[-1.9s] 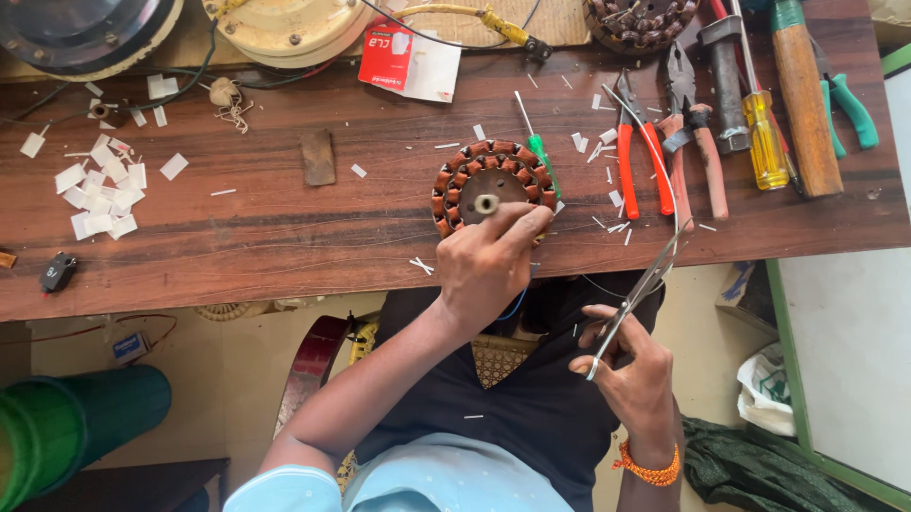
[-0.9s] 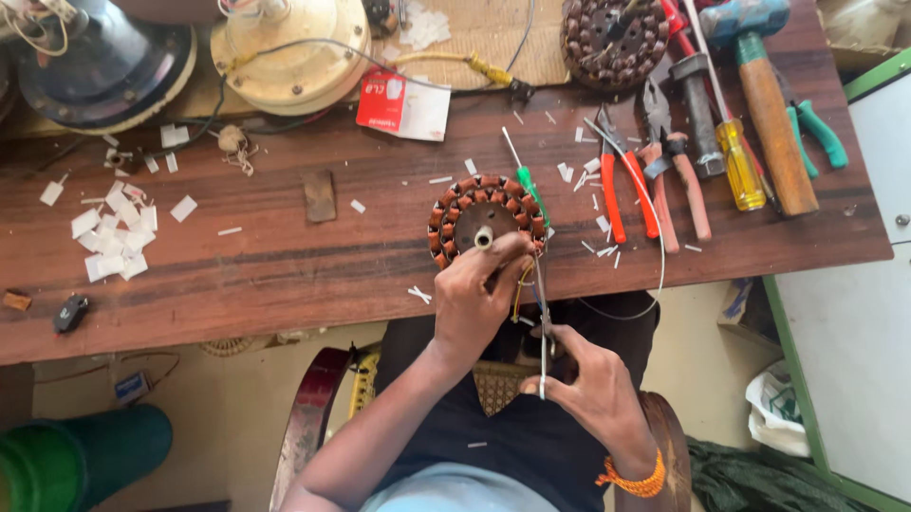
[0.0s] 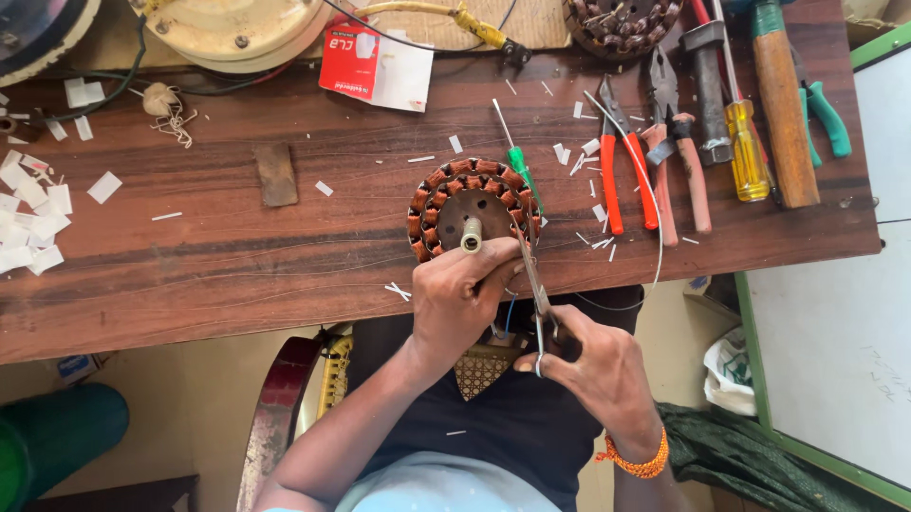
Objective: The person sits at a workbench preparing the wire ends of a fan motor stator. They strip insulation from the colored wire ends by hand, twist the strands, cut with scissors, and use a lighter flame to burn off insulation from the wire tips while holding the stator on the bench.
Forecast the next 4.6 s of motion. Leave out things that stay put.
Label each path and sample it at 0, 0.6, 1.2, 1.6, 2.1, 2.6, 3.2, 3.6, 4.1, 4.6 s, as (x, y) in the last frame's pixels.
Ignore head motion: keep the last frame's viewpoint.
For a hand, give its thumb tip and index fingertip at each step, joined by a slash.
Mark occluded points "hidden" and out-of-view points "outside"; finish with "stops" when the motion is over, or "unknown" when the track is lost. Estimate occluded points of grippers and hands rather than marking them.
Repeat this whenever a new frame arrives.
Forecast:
steel scissors: (537, 289) (656, 253) (591, 183) (561, 184) stops
copper-wound stator with colored leads: (473, 218) (480, 218) (493, 204) (490, 208) (473, 203) stops
left hand: (520, 261)/(518, 242) (531, 259)/(530, 244) (498, 346)/(488, 304) (455, 347)/(457, 334) (430, 284)/(421, 261) (426, 294)/(416, 277) (436, 324)/(432, 305) (434, 313)/(421, 300) (431, 312)/(422, 290) (420, 310)/(427, 296)
right hand: (524, 361)/(545, 318) (600, 335)/(653, 253) (632, 245)/(652, 219) (526, 398)/(515, 351) (451, 282)/(443, 262) (451, 292)/(445, 271) (458, 311)/(453, 288) (456, 307)/(453, 285) (437, 291)/(447, 278) (448, 298)/(445, 282)

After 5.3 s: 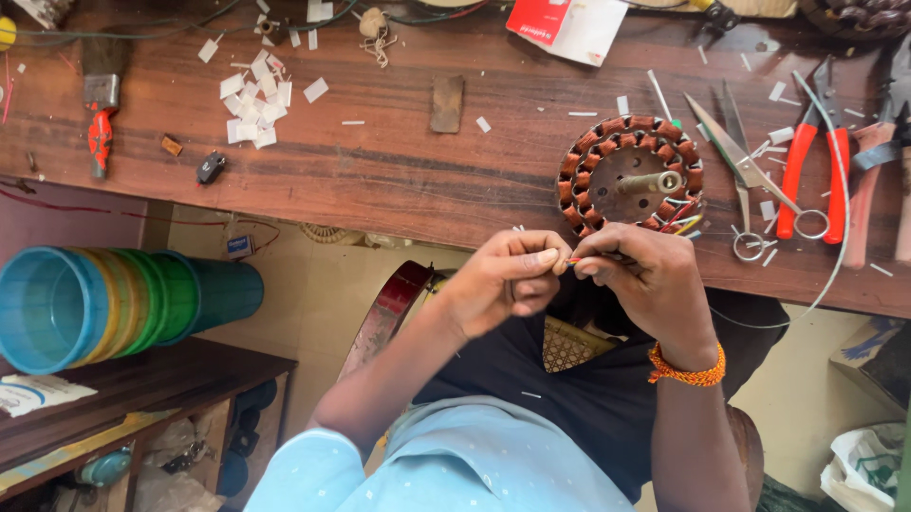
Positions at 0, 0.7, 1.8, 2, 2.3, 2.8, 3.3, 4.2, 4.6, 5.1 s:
left hand: (555, 252)/(558, 270) (571, 259)/(563, 248) (551, 261)/(548, 251) (542, 256)/(534, 268) (546, 274)/(548, 248) (532, 261)/(530, 254) (448, 218)/(467, 227) (533, 231)/(537, 238) (538, 240)/(536, 233) (531, 237)/(534, 229)
right hand: (574, 261)/(583, 251) (582, 259)/(587, 249) (570, 264)/(577, 253) (557, 268)/(568, 256) (561, 264)/(562, 248) (554, 265)/(563, 251) (545, 260)/(557, 252) (545, 246)/(553, 228) (547, 238)/(562, 229) (551, 242)/(558, 226)

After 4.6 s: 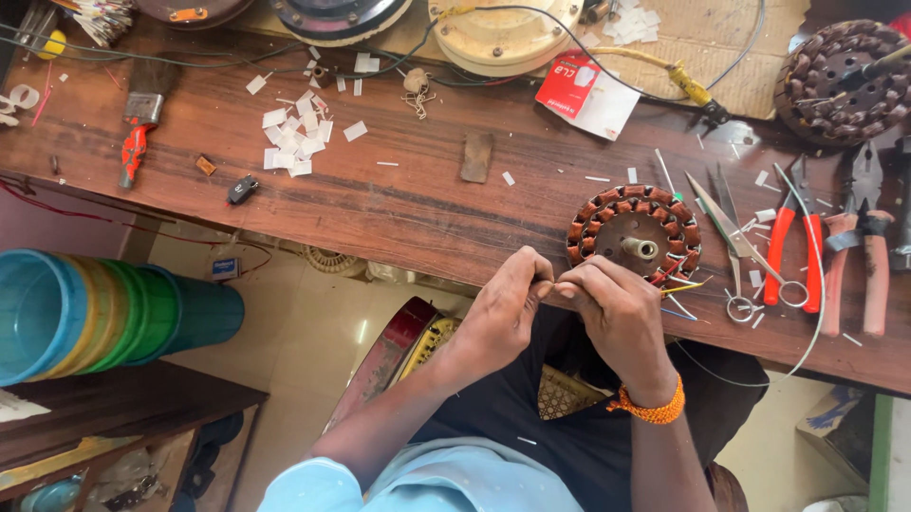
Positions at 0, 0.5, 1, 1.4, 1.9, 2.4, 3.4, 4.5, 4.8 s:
dark gray wire with yellow tape splice: (619, 81) (619, 81) (576, 39) outside (585, 232) (445, 350) (426, 308) (417, 305) (418, 313)
left hand: (545, 286)/(544, 280) (538, 283)/(543, 276) (610, 125)/(644, 78) (683, 10)/(693, 4) (547, 189)/(572, 188) (417, 335)/(430, 324) (554, 382)/(560, 371) (538, 379)/(541, 369) (521, 344)/(527, 347)
right hand: (554, 285)/(568, 278) (557, 289)/(565, 275) (624, 335)/(597, 317) (777, 377)/(708, 353) (801, 253)/(782, 185) outside (557, 392)/(569, 389) (545, 391)/(557, 390) (540, 383)/(539, 383)

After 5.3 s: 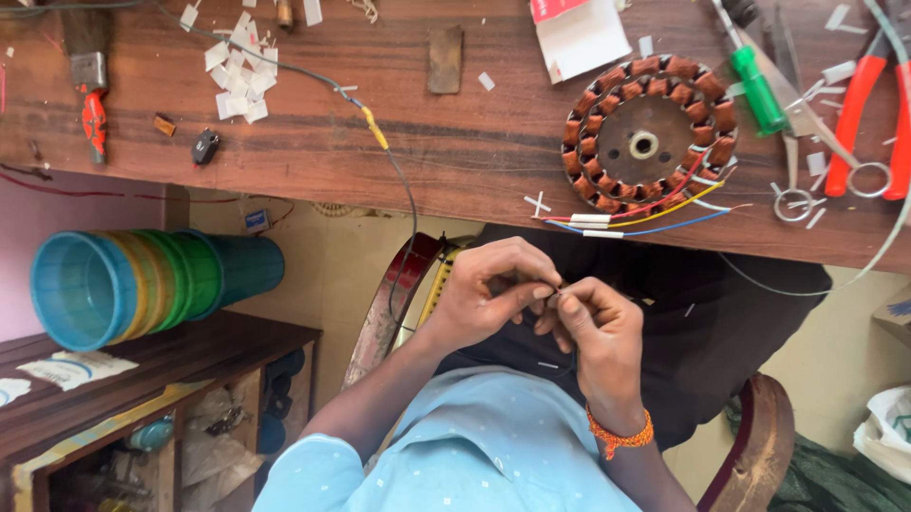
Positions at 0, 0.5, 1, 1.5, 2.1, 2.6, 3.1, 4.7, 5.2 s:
copper-wound stator with colored leads: (649, 138) (649, 138) (646, 138) (645, 134) (646, 132) (647, 134) (650, 130) (606, 138) (602, 134)
dark gray wire with yellow tape splice: (410, 245) (412, 242) (414, 224) (406, 215) (401, 202) (409, 214) (401, 204) hidden hidden
left hand: (546, 288)/(552, 279) (534, 280)/(536, 270) (535, 228)/(537, 212) (548, 208)/(540, 206) (565, 233)/(565, 229) (549, 235)/(566, 232) (542, 206)/(548, 204) unknown
right hand: (566, 295)/(553, 304) (558, 295)/(547, 300) (588, 251)/(596, 235) (569, 213)/(575, 194) (581, 222)/(578, 201) (581, 237)/(580, 215) (558, 212)/(566, 194) (512, 224)/(504, 208) (506, 219)/(509, 213)

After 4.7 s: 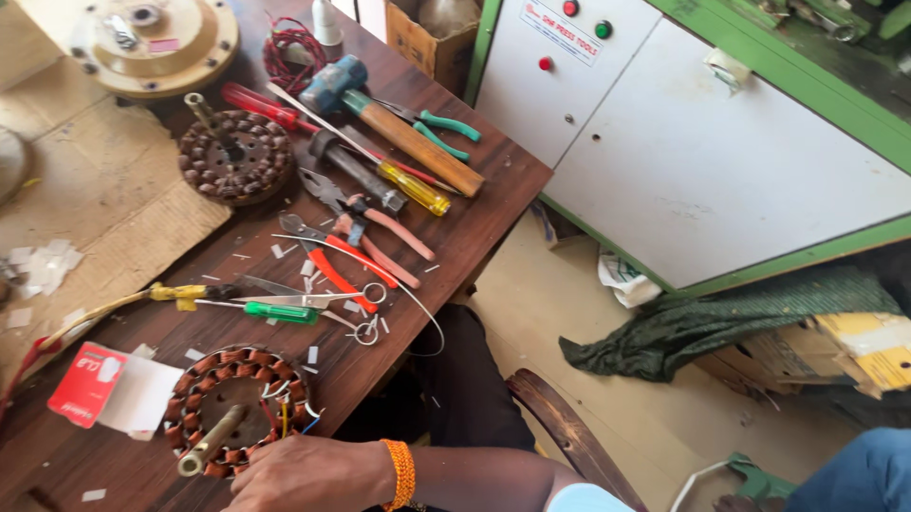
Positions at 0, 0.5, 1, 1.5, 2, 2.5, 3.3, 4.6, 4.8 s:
copper-wound stator with colored leads: (236, 412) (232, 412) (240, 406) (245, 397) (240, 399) (240, 395) (234, 400) (217, 410) (216, 411)
right hand: outside outside outside outside outside outside (284, 480)/(276, 477) outside outside

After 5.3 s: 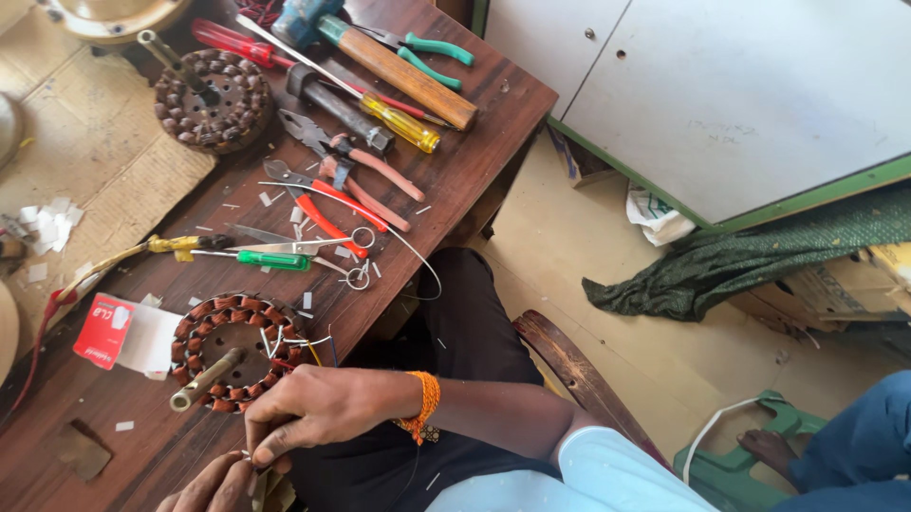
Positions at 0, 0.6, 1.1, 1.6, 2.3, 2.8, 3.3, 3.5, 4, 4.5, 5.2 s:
copper-wound stator with colored leads: (239, 351) (241, 349) (231, 352) (224, 359) (224, 359) (224, 359) (224, 359) (224, 359) (193, 376) (186, 378) (195, 367)
yellow-taped test lead with black tip: (175, 245) (175, 245) (175, 245) (175, 245) (173, 221) outside (383, 367) (378, 326) (328, 353) (328, 356) (334, 291)
left hand: (246, 478)/(247, 452) (248, 506)/(221, 477) (244, 487)/(229, 479) (194, 462)/(174, 460) (165, 213)/(147, 199) outside (304, 444)/(220, 439) (260, 369)/(166, 351) (194, 359)/(180, 353) (245, 373)/(217, 381) (263, 339)/(239, 328)
right hand: (260, 464)/(261, 459) (255, 486)/(245, 476) (265, 482)/(262, 465) (328, 387)/(333, 371) (481, 260)/(483, 266) (396, 442)/(378, 438) (400, 349)/(379, 340) (391, 307)/(363, 305) (335, 326)/(311, 338) (330, 330)/(310, 345) (328, 269)/(308, 272)

